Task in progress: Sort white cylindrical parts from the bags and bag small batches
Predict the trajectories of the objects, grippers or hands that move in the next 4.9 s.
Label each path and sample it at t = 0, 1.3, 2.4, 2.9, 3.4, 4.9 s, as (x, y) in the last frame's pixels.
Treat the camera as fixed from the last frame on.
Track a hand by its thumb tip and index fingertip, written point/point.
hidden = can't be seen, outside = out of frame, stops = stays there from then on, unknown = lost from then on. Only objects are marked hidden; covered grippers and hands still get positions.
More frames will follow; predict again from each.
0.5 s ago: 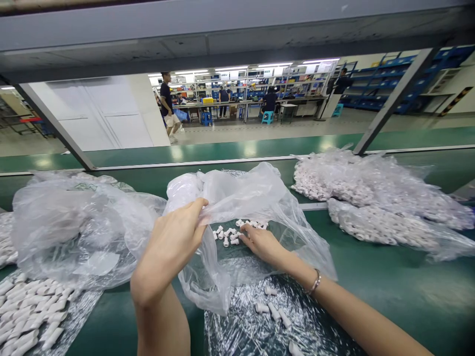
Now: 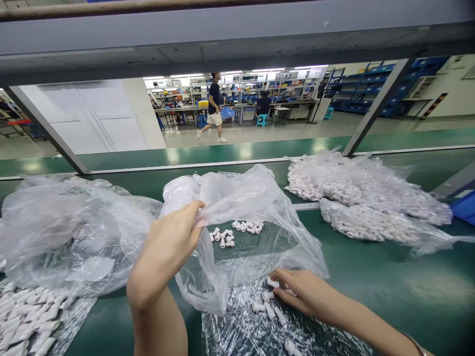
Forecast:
handful of white cylindrical parts: (275, 284) (285, 282) stops
handful of white cylindrical parts: hidden hidden (245, 235) (241, 226) (241, 228) hidden
right hand: (279, 291)/(273, 286) (264, 222)/(259, 233) (236, 227)/(231, 233) (236, 217)/(231, 229) (236, 221)/(232, 231) (228, 232)/(225, 233)

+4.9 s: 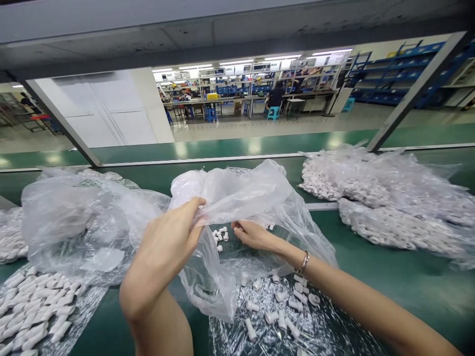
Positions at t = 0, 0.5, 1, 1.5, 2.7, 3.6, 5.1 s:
handful of white cylindrical parts: (223, 234) (223, 234) hidden hidden (251, 288) (265, 290) hidden
right hand: (237, 232)/(233, 232) (233, 224)/(234, 233) (223, 228)/(226, 232) (223, 223)/(223, 231) (247, 292)/(244, 282) (219, 241)/(217, 238) (253, 220)/(246, 205)

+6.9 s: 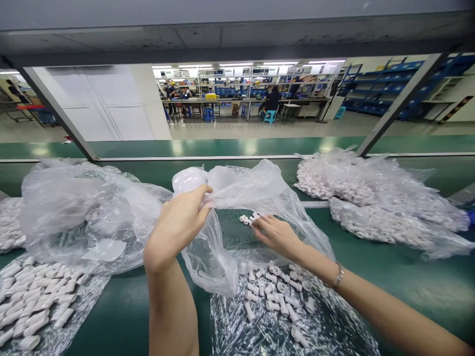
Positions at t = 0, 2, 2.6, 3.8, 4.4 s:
handful of white cylindrical parts: (249, 219) hidden (263, 219) hidden hidden
left hand: (209, 201)/(212, 194) (211, 203)/(216, 196) (213, 204)/(217, 196) (213, 194)/(214, 185) (216, 196)/(219, 188)

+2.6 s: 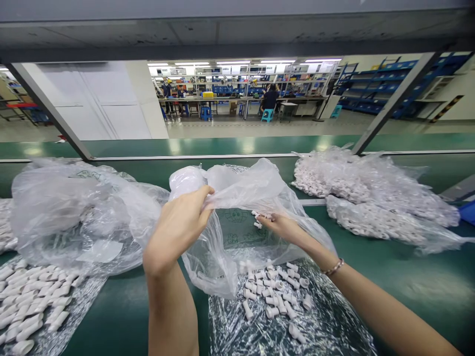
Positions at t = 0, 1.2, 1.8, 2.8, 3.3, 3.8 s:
handful of white cylindrical parts: hidden (263, 215) (261, 214) (273, 214) (282, 213) (275, 212)
left hand: (210, 202)/(214, 195) (210, 193)/(211, 183) (213, 195)/(217, 187) (215, 197)/(218, 188) (216, 197)/(219, 190) (217, 198)/(222, 191)
right hand: (261, 218)/(262, 221) (275, 227)/(273, 225) (267, 217)/(268, 219) (270, 206)/(263, 216) (276, 204)/(270, 211) (268, 214)/(273, 220)

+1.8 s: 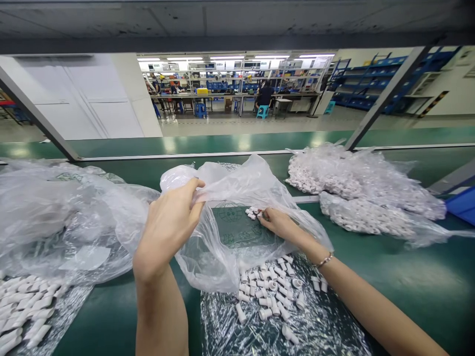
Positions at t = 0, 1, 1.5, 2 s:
handful of white cylindrical parts: (254, 213) (267, 213) (275, 211) (268, 210)
right hand: (260, 216)/(262, 217) (263, 205)/(256, 214) (269, 202)/(264, 209) (261, 212)/(267, 218)

